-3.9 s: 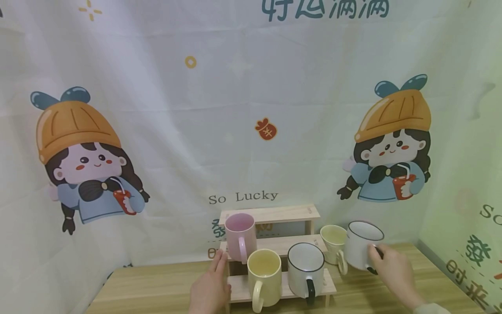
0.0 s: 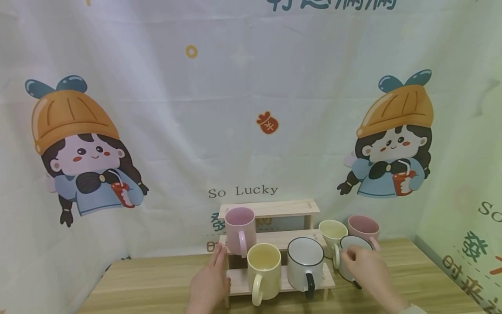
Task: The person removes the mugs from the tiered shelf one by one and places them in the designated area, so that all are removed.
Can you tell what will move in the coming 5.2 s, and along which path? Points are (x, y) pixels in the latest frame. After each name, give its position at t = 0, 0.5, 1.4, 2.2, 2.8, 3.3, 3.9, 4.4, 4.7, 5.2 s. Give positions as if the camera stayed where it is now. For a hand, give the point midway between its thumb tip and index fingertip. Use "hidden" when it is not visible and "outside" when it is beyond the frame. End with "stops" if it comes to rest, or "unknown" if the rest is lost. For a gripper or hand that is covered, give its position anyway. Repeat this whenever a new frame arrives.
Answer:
right hand: (334, 250) (314, 241) (280, 235) (255, 231) (243, 234) (237, 234) (236, 230) (235, 228) (237, 228) (245, 229)

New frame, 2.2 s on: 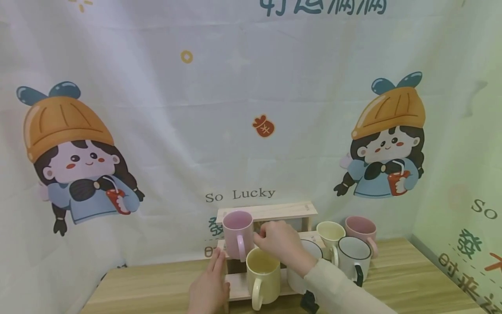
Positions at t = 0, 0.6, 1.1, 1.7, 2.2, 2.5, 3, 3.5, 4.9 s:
light pink mug: (238, 235) (238, 235) (239, 234) (236, 233) (233, 229) (234, 228) (239, 227) (249, 225) (306, 221)
right hand: (253, 235) (241, 237) (235, 238) (234, 234) (233, 232) (235, 231) (243, 232) (253, 232) (307, 228)

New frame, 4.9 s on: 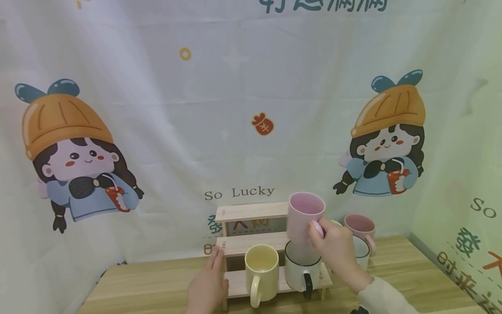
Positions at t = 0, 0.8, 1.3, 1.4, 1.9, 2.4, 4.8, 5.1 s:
light pink mug: (305, 219) (347, 219) (373, 223) (378, 224) (394, 227) (396, 235) (387, 258) (388, 258)
right hand: (306, 226) (342, 226) (368, 230) (373, 231) (387, 233) (389, 239) (377, 258) (372, 259)

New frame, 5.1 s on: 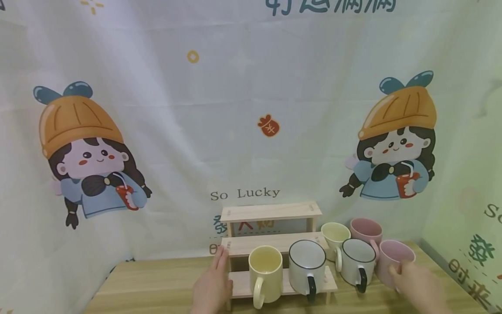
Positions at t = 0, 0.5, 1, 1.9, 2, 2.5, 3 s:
right hand: (379, 264) (363, 266) (345, 266) (307, 272) (304, 273) (300, 275) (309, 274)

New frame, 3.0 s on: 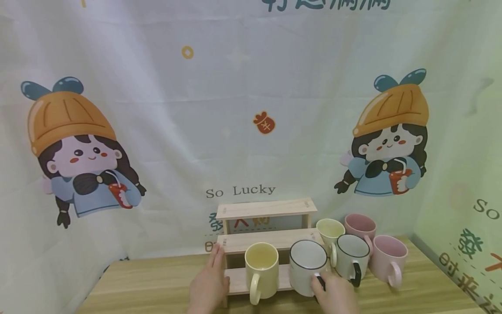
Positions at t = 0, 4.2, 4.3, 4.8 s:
white mug with black rim: (307, 267) (367, 284) stops
right hand: (304, 270) (361, 288) (364, 285) (351, 281)

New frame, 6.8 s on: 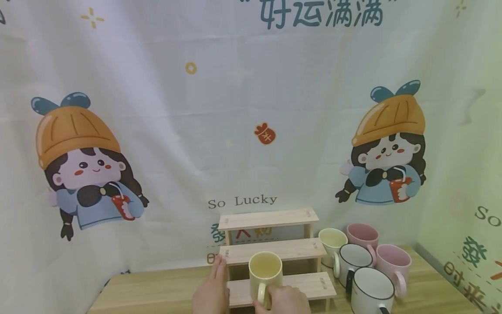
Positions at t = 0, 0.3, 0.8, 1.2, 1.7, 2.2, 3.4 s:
yellow mug: (266, 278) (269, 277) (272, 276) (274, 278) (286, 285) (303, 280) hidden
right hand: (256, 295) (267, 291) (270, 278) (273, 279) (285, 282) (302, 280) unknown

